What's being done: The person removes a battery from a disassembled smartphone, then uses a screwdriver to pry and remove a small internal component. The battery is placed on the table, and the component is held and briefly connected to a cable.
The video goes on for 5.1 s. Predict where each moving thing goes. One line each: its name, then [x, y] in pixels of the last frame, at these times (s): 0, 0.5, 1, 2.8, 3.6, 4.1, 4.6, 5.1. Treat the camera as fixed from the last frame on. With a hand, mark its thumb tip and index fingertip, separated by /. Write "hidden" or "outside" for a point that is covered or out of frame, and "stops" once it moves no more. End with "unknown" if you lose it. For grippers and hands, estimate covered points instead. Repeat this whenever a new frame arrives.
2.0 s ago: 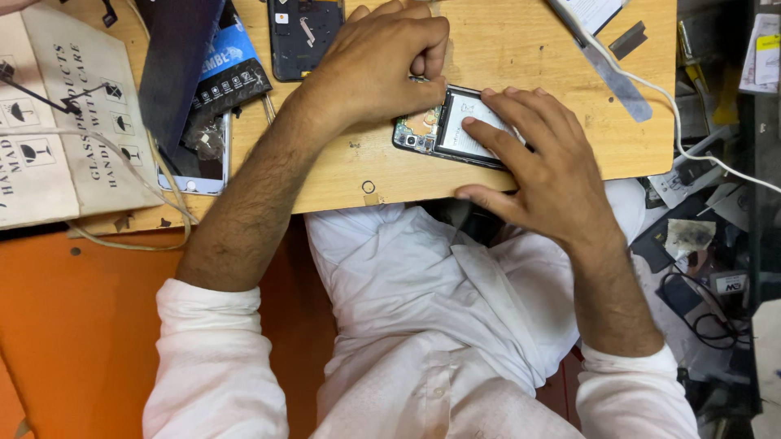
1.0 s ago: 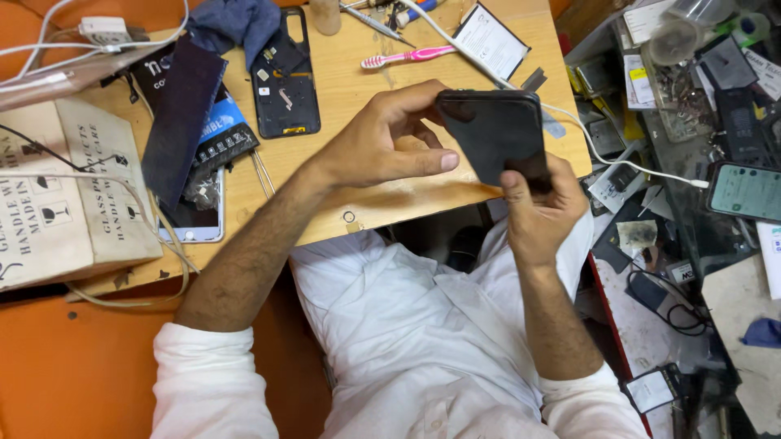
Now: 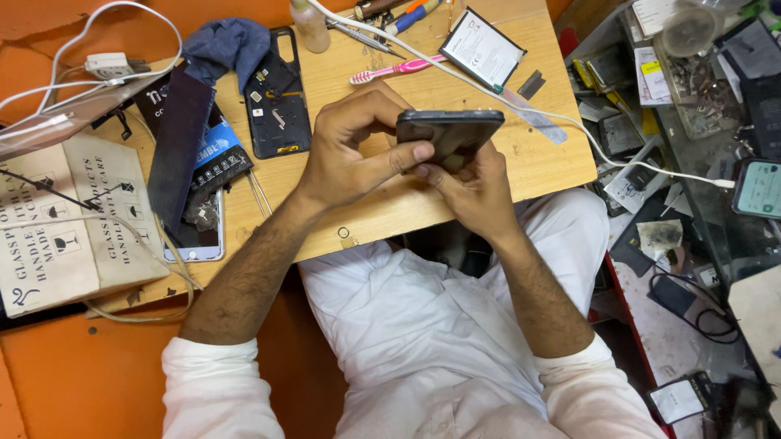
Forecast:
black smartphone with open back: [447, 137] [423, 173] [428, 147] [420, 168] [434, 168] stops
silver precision screwdriver: [362, 38] [362, 38] [362, 38] hidden [574, 162] [513, 122] [509, 131] [507, 130]
left hand: [423, 151]/[411, 135] [403, 172]/[411, 130] [414, 187]/[416, 130] [355, 59]/[347, 52] [461, 212]/[466, 153] [437, 201]/[445, 150] stops
right hand: [411, 156]/[425, 117] [456, 167]/[450, 142] [482, 152]/[462, 127] [545, 286]/[543, 277] [586, 178]/[591, 153] [493, 138]/[555, 92] [494, 142]/[543, 99] [492, 141]/[536, 100]

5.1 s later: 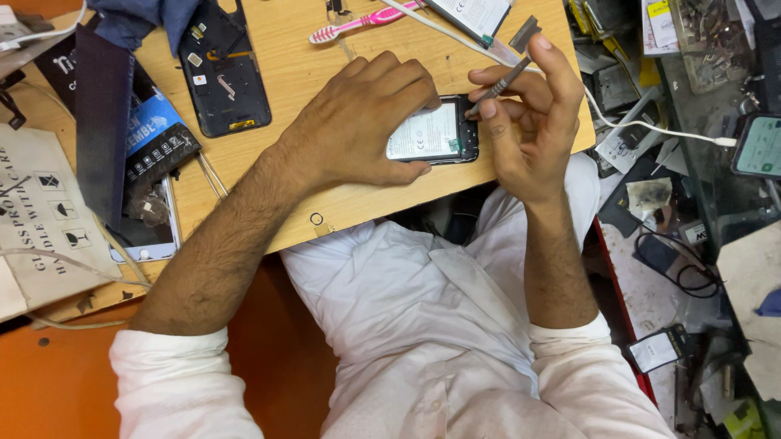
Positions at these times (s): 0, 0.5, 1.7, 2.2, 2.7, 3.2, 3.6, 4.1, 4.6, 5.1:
black smartphone with open back: [416, 132] [412, 136] [396, 132] stops
silver precision screwdriver: [500, 85] [473, 110] [472, 91] [483, 90] [506, 83] [497, 85] [524, 82] [489, 99] [477, 109] [479, 109]
left hand: [418, 169]/[426, 109] [412, 168]/[423, 108] [403, 167]/[407, 96] [422, 151]/[411, 106] [425, 133]/[429, 113] [427, 134]/[427, 117] [442, 134]/[429, 119] [435, 135]/[420, 123] stops
right hand: [485, 99]/[540, 48] [470, 122]/[496, 82] [470, 95]/[487, 64] [467, 105]/[515, 58] [482, 95]/[558, 45] [477, 98]/[539, 51] [500, 91]/[588, 45] [476, 109]/[523, 59] [485, 114]/[502, 80] [487, 108]/[500, 79]

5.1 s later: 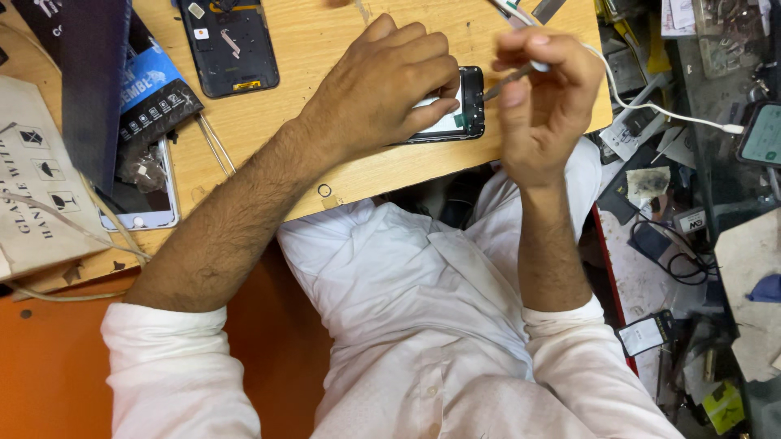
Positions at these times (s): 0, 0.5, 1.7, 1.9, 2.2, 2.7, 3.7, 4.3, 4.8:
silver precision screwdriver: [510, 79] [524, 75] [549, 79] [528, 88] [515, 96] [496, 110] [509, 100] [543, 70] [545, 92]
right hand: [519, 78]/[538, 46] [527, 72]/[549, 39] [524, 89]/[631, 40] [506, 94]/[583, 50] [501, 106]/[554, 65] [503, 101]/[523, 76] [483, 109]/[542, 69] [521, 71]/[614, 47] [530, 95]/[615, 55]

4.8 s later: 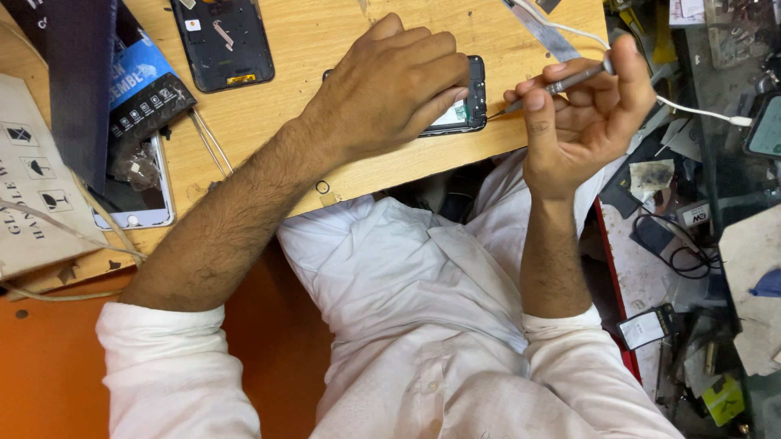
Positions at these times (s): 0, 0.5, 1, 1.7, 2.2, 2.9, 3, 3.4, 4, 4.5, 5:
silver precision screwdriver: [555, 87] [522, 108] [528, 102] [524, 95] [581, 70] [553, 75] [547, 77] [526, 88] [520, 95] [517, 96] [565, 59]
right hand: [539, 89]/[631, 48] [520, 111]/[560, 78] [521, 105]/[553, 75] [519, 104]/[554, 62] [547, 77]/[683, 36] [529, 78]/[626, 36] [522, 83]/[612, 39] [512, 101]/[566, 57] [514, 97]/[546, 63] [515, 83]/[560, 60] [542, 63]/[650, 24]

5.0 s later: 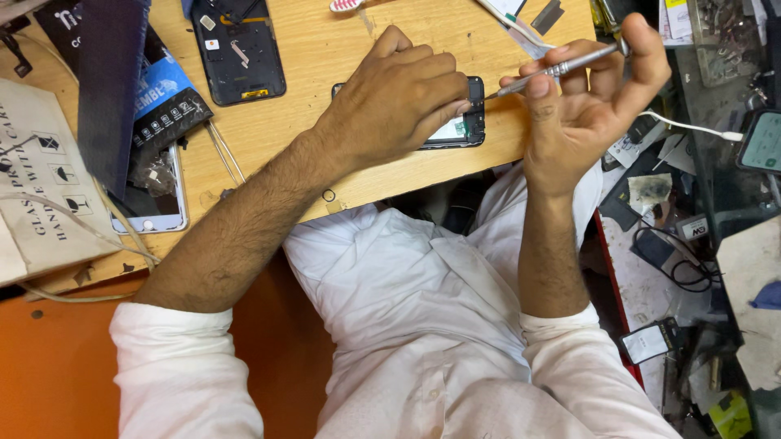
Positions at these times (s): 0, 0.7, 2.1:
silver precision screwdriver: [556, 69] [547, 69] [510, 79]
right hand: [535, 73]/[633, 36] [529, 77]/[620, 40] [515, 75]/[535, 40]

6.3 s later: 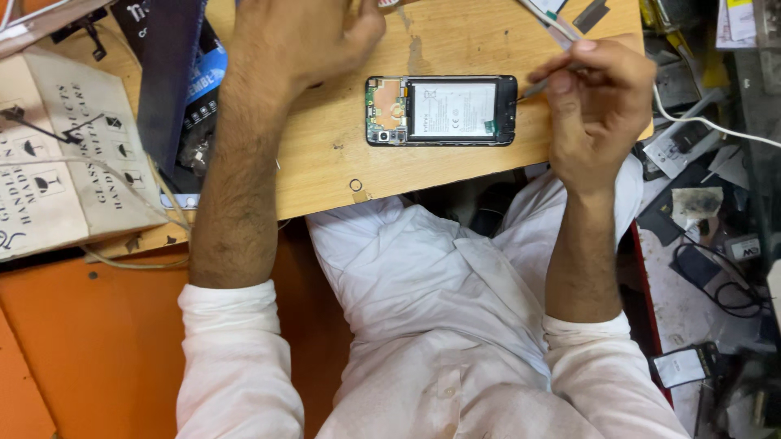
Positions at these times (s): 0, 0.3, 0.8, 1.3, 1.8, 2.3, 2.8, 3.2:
black smartphone with open back: [441, 111] [450, 111] [459, 114] stops
silver precision screwdriver: [545, 80] [554, 80] [594, 68] [587, 73] [583, 74] [576, 73] [577, 74] [563, 79]
left hand: [380, 19]/[369, 6] [481, 112]/[481, 96] [503, 113]/[493, 91] [494, 109]/[489, 89] stops
right hand: [556, 75]/[585, 44] [558, 78]/[592, 46] [569, 72]/[656, 37] [564, 75]/[641, 34] [564, 78]/[635, 37] [560, 78]/[623, 38] [561, 76]/[628, 34] [554, 85]/[603, 45]

